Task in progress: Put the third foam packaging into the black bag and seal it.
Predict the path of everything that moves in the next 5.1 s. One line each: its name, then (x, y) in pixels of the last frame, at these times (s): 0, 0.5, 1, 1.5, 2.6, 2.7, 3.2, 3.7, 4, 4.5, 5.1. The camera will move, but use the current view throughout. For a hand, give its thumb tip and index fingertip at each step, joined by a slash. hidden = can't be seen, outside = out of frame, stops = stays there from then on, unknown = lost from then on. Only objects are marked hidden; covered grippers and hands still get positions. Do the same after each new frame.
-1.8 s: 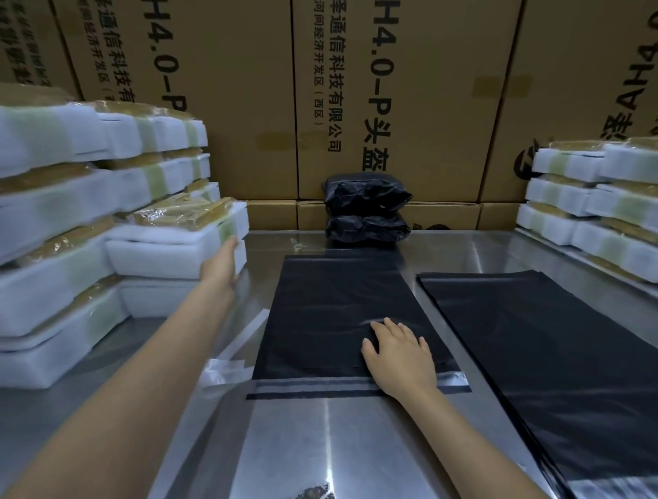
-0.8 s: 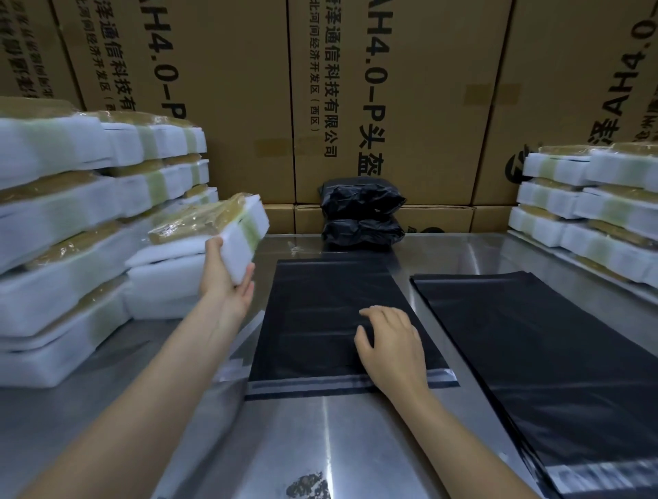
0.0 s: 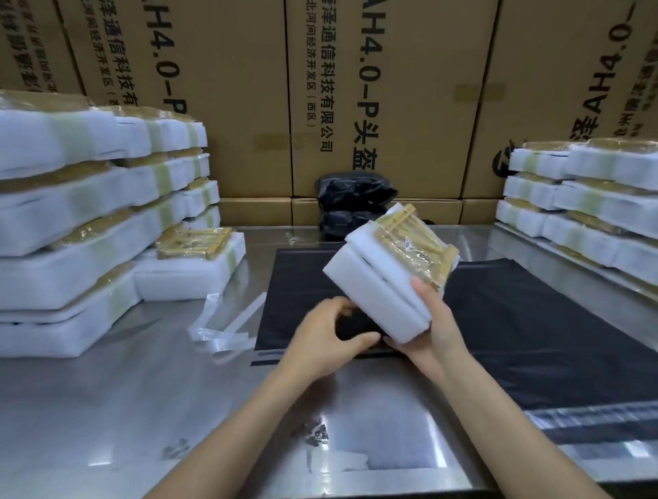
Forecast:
white foam package with wrapped wooden frame: (393, 271) (406, 278) (405, 278) (417, 278) (419, 334) (427, 331) (407, 340) (405, 357) (396, 356) (385, 362) (379, 341)
black plastic mailer bag: (324, 298) (333, 293) (328, 294) (335, 309) (317, 302) (323, 303) (311, 308) (292, 279) (295, 274) (379, 271) (342, 279)
translucent adhesive liner strip: (347, 341) (347, 341) (347, 341) (339, 357) hidden hidden hidden hidden hidden hidden hidden
left hand: (377, 335)/(361, 307) (345, 328)/(346, 320) (350, 332)/(341, 313) (344, 311)/(340, 323) (349, 252)/(350, 253) (353, 259)/(352, 252) (361, 263)/(350, 256) (368, 247)/(364, 248) (383, 234)/(371, 240) (379, 241)/(357, 247) (418, 243)/(421, 241)
right hand: (410, 278)/(395, 273) (430, 283)/(409, 282) (427, 287)/(410, 282) (434, 286)/(418, 280) (451, 328)/(426, 316) (454, 329)/(431, 322) (431, 332)/(409, 319) (434, 353)/(407, 321) (424, 351)/(399, 313) (427, 374)/(393, 312) (409, 330)/(388, 302)

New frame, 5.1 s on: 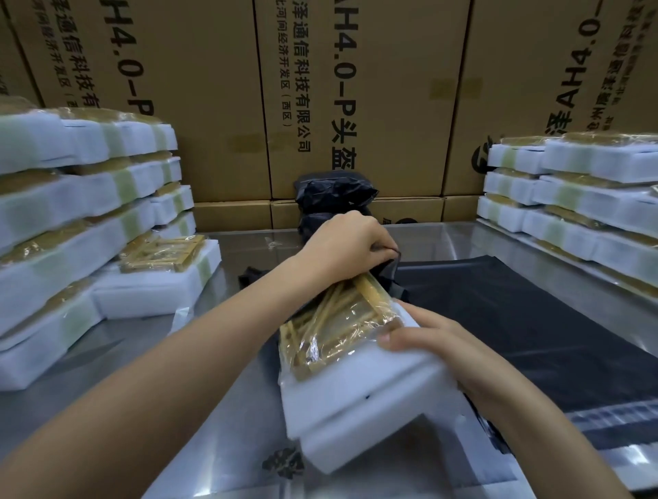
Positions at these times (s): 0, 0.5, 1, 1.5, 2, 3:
white foam package with wrapped wooden frame: (355, 360) (361, 348) (352, 363) (345, 379) (331, 383) (352, 322)
black plastic mailer bag: (319, 288) (395, 265) (325, 250) (301, 264) (289, 263) (352, 262)
left hand: (395, 248)/(399, 246) (389, 242)/(385, 238) (400, 267)/(397, 273) (380, 275)/(382, 280) (366, 295)/(358, 301) (330, 259)/(315, 270)
right hand: (386, 347)/(364, 315) (381, 342)/(381, 291) (367, 333)/(369, 284) (355, 338)/(360, 287) (340, 350)/(338, 290) (376, 312)/(365, 315)

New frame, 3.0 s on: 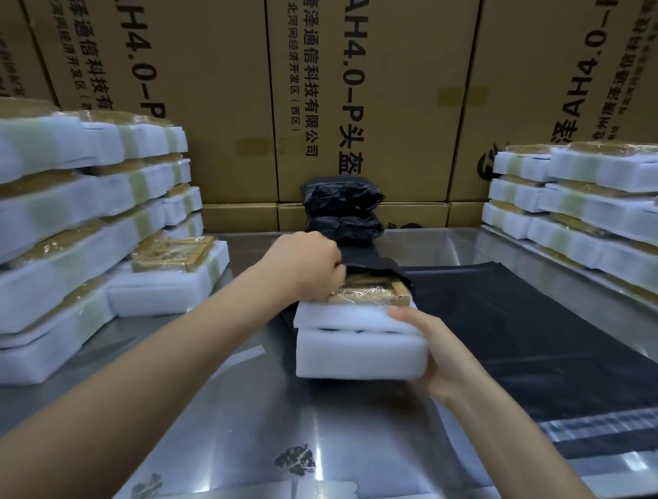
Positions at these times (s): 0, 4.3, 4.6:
black plastic mailer bag: (360, 265) (320, 297) (339, 299)
left hand: (339, 262)/(324, 272) (386, 322)/(409, 321) (307, 324)/(315, 273)

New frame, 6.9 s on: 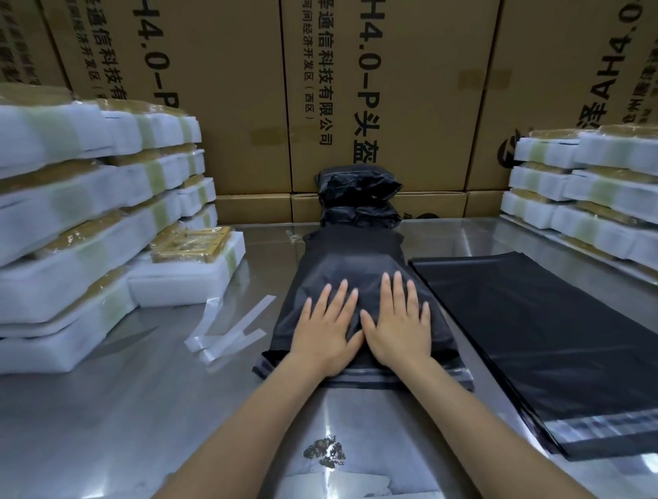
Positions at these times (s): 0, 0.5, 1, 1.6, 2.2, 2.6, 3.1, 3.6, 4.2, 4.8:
black plastic mailer bag: (355, 298) (357, 295) (356, 292) (355, 292) (356, 290) (357, 290) (357, 290) (357, 289) (361, 286) (362, 283)
translucent adhesive liner strip: (360, 377) (367, 374) (365, 374) (357, 370) (357, 369) (359, 361) (359, 357) (355, 355) (363, 352) (359, 344)
left hand: (363, 322)/(354, 282) (347, 309)/(318, 301) (342, 297)/(326, 302) (336, 302)/(333, 298) (335, 301)/(320, 300) (323, 325)/(297, 304) (285, 317)/(295, 299) (282, 325)/(289, 307) (329, 309)/(322, 294) (290, 263)/(303, 295)
right hand: (364, 304)/(389, 268) (393, 300)/(436, 279) (398, 300)/(395, 297) (372, 302)/(366, 294) (392, 302)/(401, 307) (419, 312)/(426, 309) (444, 324)/(430, 301) (438, 334)/(429, 307) (399, 308)/(417, 297) (404, 301)/(440, 295)

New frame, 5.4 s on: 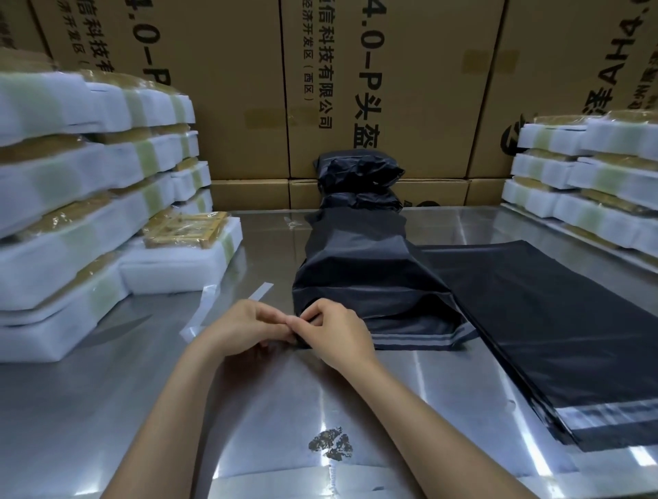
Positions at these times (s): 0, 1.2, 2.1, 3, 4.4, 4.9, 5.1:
black plastic mailer bag: (365, 276) (370, 275) (368, 277) (368, 277) (369, 274) (387, 269) (389, 274)
translucent adhesive liner strip: (391, 340) (408, 340) (476, 360) (251, 308) hidden (228, 327) (228, 327)
left hand: (292, 332)/(299, 330) (290, 335)/(293, 344) (266, 313)/(279, 294) (249, 327)/(260, 277) (302, 294)/(311, 295) (302, 263)/(300, 285) (306, 261)/(307, 283)
right hand: (285, 315)/(297, 322) (384, 330)/(421, 337) (520, 301)/(526, 331) (465, 271)/(456, 256) (460, 308)/(430, 283) (472, 262)/(469, 287) (479, 258)/(463, 266)

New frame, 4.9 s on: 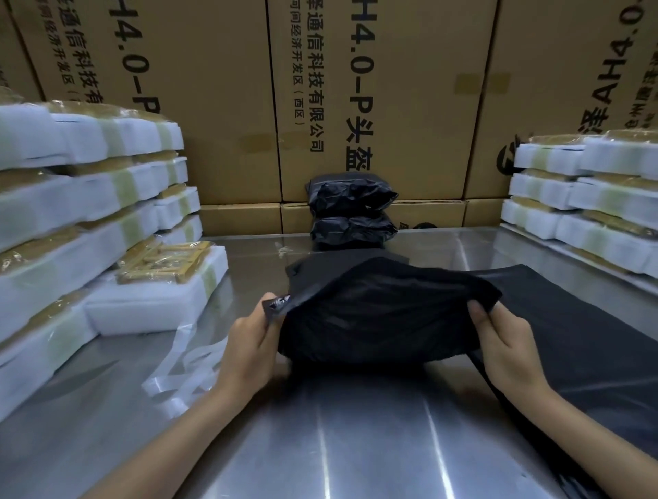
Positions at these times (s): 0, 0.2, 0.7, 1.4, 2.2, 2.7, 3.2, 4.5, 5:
black plastic mailer bag: (375, 309) (378, 314) (373, 324) (365, 318) (356, 310) (357, 311) (361, 331) (364, 328) (366, 308)
left hand: (281, 303)/(277, 329) (284, 302)/(287, 325) (281, 303)/(286, 326) (269, 258)/(266, 290) (300, 298)/(294, 300) (303, 316)/(295, 308) (322, 244)/(296, 237) (327, 259)/(326, 282) (336, 237)/(350, 246)
right hand: (470, 301)/(468, 330) (477, 298)/(459, 305) (478, 314)/(497, 287) (428, 251)/(436, 267) (397, 278)/(410, 285) (405, 287)/(413, 290) (365, 253)/(390, 241) (389, 260)/(392, 261) (380, 232)/(374, 239)

